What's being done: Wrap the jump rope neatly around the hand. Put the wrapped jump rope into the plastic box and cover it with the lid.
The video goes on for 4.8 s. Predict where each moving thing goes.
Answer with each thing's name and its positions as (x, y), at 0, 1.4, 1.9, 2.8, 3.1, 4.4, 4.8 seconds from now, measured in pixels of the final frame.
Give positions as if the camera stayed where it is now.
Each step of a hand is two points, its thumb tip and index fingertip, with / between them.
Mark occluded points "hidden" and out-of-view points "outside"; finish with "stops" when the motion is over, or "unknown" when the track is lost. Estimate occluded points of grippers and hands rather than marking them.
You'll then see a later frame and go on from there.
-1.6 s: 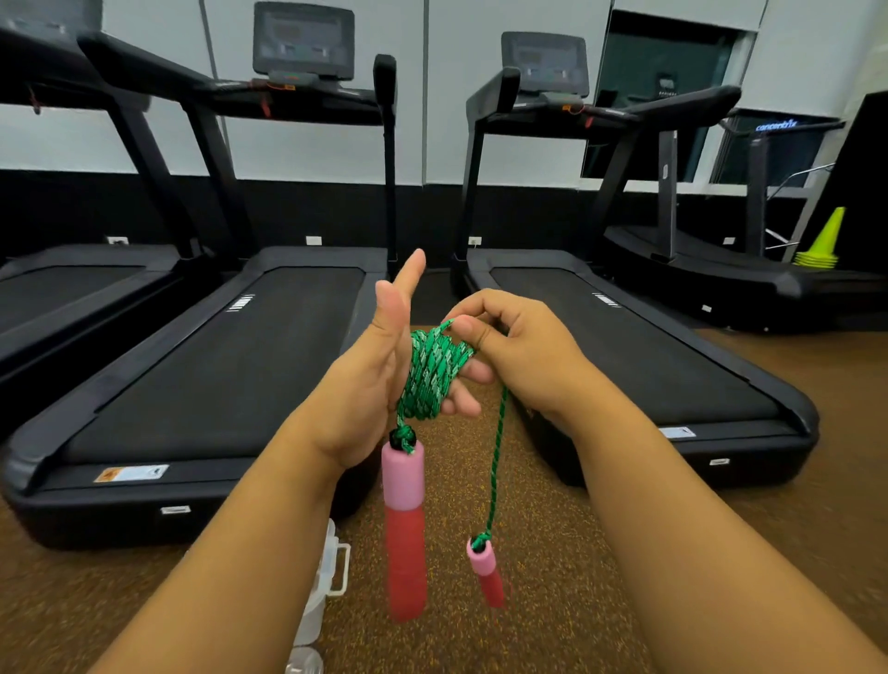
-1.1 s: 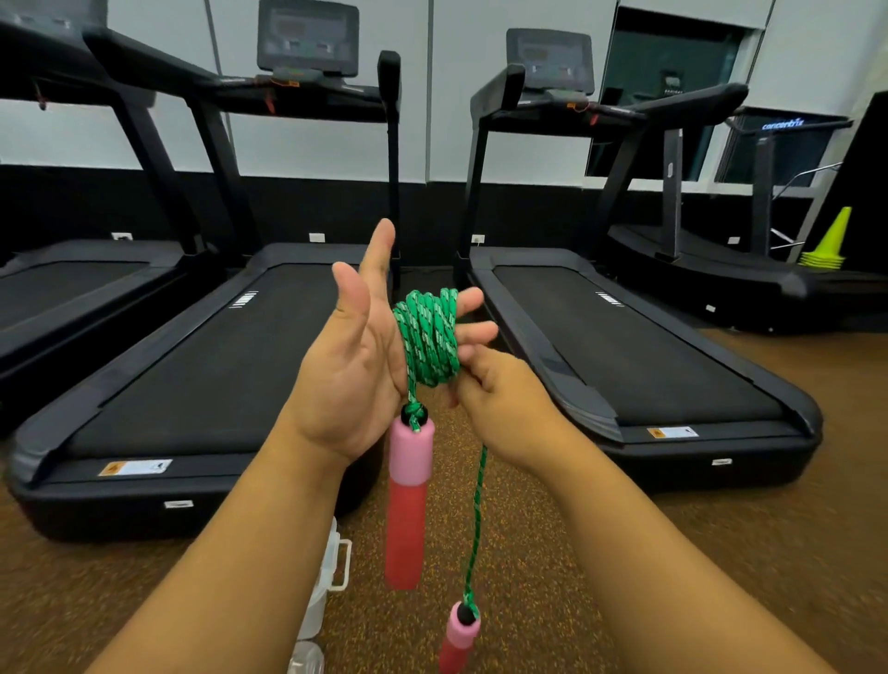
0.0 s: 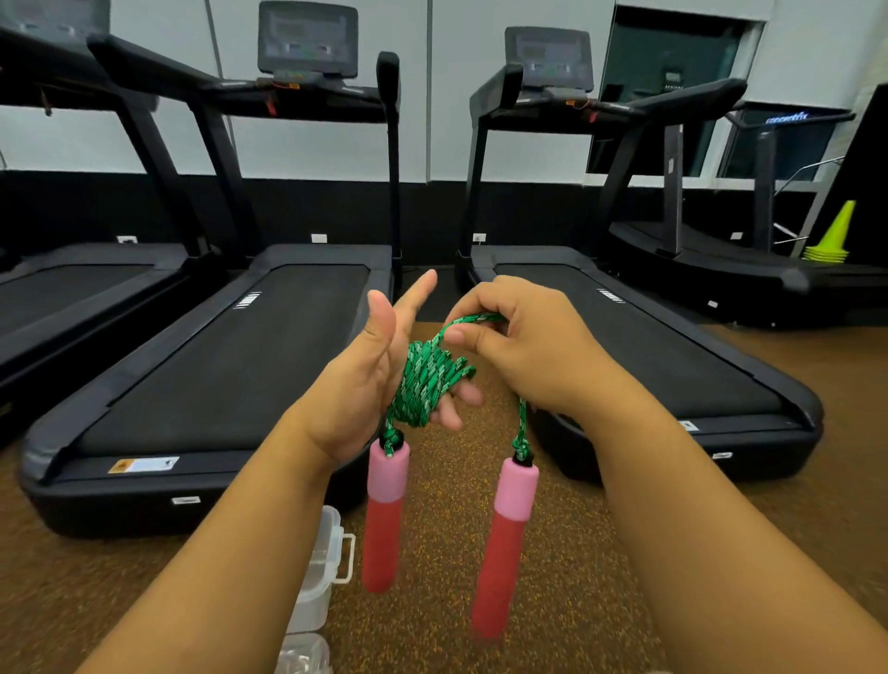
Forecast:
green jump rope with pink and red handles: (426, 382) (420, 405) (434, 425) (442, 452) (451, 433) (403, 437) (404, 455)
left hand: (386, 295)/(445, 273) (421, 308)/(465, 303) (456, 345)/(497, 347) (450, 343)/(513, 359) (489, 386)/(492, 323) (359, 426)/(369, 424) (306, 551)/(296, 569)
right hand: (445, 330)/(444, 327) (431, 407)/(451, 378) (428, 449)/(417, 386) (457, 487)/(445, 406) (457, 462)/(456, 395) (388, 448)/(404, 427) (395, 464)/(405, 448)

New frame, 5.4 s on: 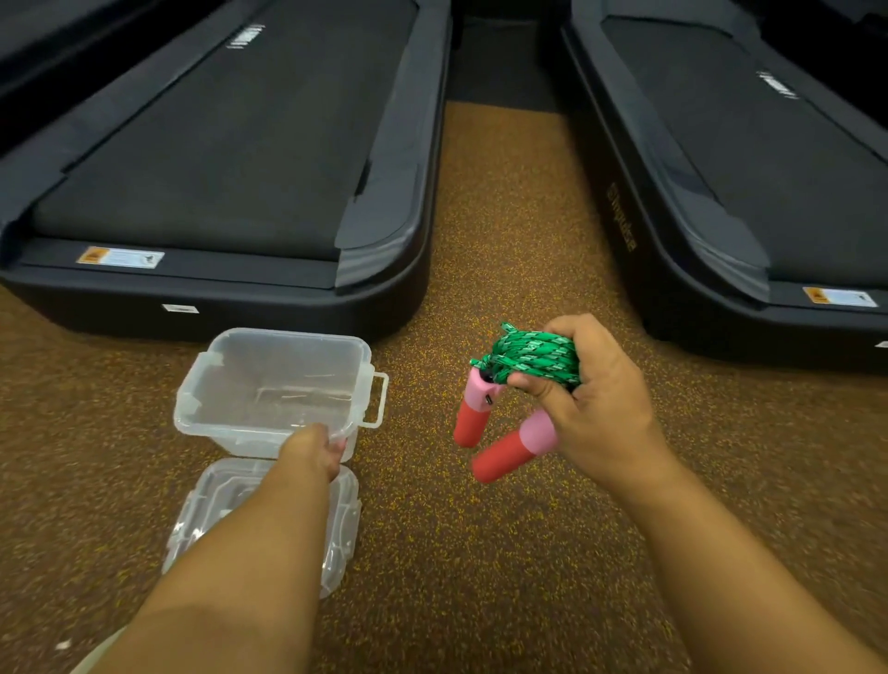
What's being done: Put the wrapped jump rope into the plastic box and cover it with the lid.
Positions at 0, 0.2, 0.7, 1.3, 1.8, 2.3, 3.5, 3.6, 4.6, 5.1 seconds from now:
green jump rope with pink and red handles: (531, 357) (551, 350) (578, 390) (530, 443) (516, 459) (508, 460) (518, 470) stops
clear plastic box: (277, 393) (323, 396) (538, 492) (523, 486) (523, 486) (523, 486) (523, 486) (523, 486) (523, 486) (515, 487)
clear plastic lid with handle: (236, 514) (236, 514) (236, 514) (236, 514) (236, 514) (236, 514) (236, 514) (236, 514) (364, 394) (512, 455)
left hand: (319, 427)/(327, 430) (348, 427)/(349, 440) (464, 526)/(461, 519) (508, 493)/(507, 468) (498, 501)/(474, 460) (513, 534)/(477, 488) (409, 448)/(403, 429) (371, 470)/(354, 453) (379, 414)/(366, 385) (507, 465)/(516, 434)
right hand: (504, 372)/(535, 345) (523, 365)/(558, 339) (555, 404)/(579, 374) (522, 454)/(530, 427) (507, 459)/(523, 447) (507, 479)/(529, 441) (465, 461)/(468, 417) (455, 476)/(454, 428) (475, 475)/(485, 433) (559, 511)/(577, 477)

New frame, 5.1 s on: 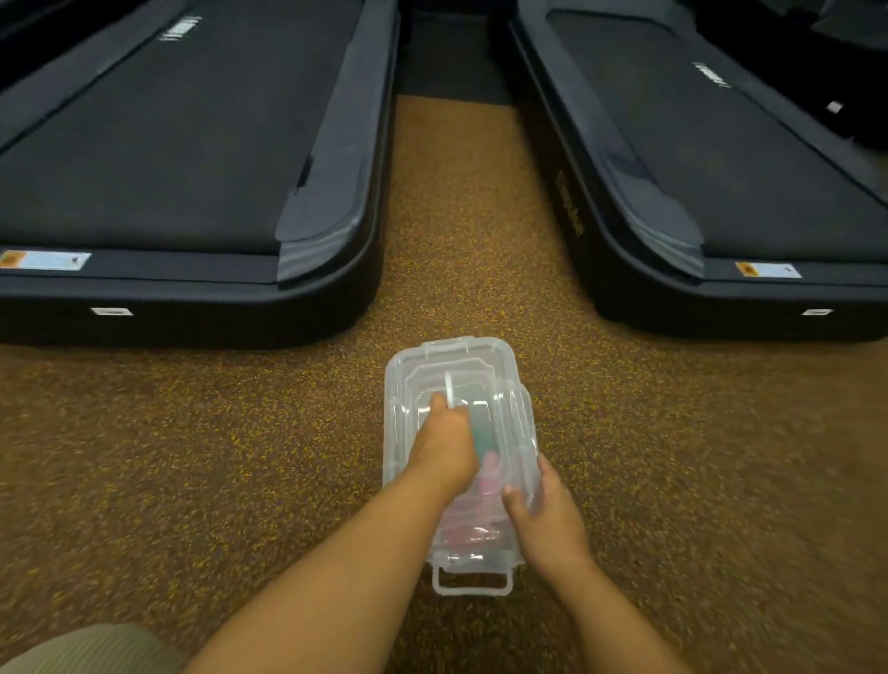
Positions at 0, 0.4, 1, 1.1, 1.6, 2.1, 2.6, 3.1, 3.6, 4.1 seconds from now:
green jump rope with pink and red handles: (484, 449) (484, 449) (454, 457) (450, 453) (420, 457) stops
clear plastic box: (465, 470) (474, 481) (468, 472) (463, 464) (436, 458) stops
clear plastic lid with handle: (459, 438) (475, 463) (467, 455) (464, 450) (439, 447) stops
left hand: (453, 448)/(463, 417) (493, 446)/(480, 403) (423, 462)/(418, 477) (431, 471)/(431, 483) (446, 485)/(446, 493) (365, 461)/(340, 459) (336, 460)/(334, 451) (384, 470)/(338, 449) (380, 468)/(340, 448) (383, 475)/(352, 444)
right hand: (504, 488)/(523, 455) (526, 512)/(548, 493) (544, 485)/(560, 465) (540, 477)/(555, 452) (503, 480)/(505, 445) (520, 479)/(553, 453) (513, 485)/(551, 464) (502, 479)/(517, 452) (517, 464)/(538, 449) (507, 469)/(533, 405)

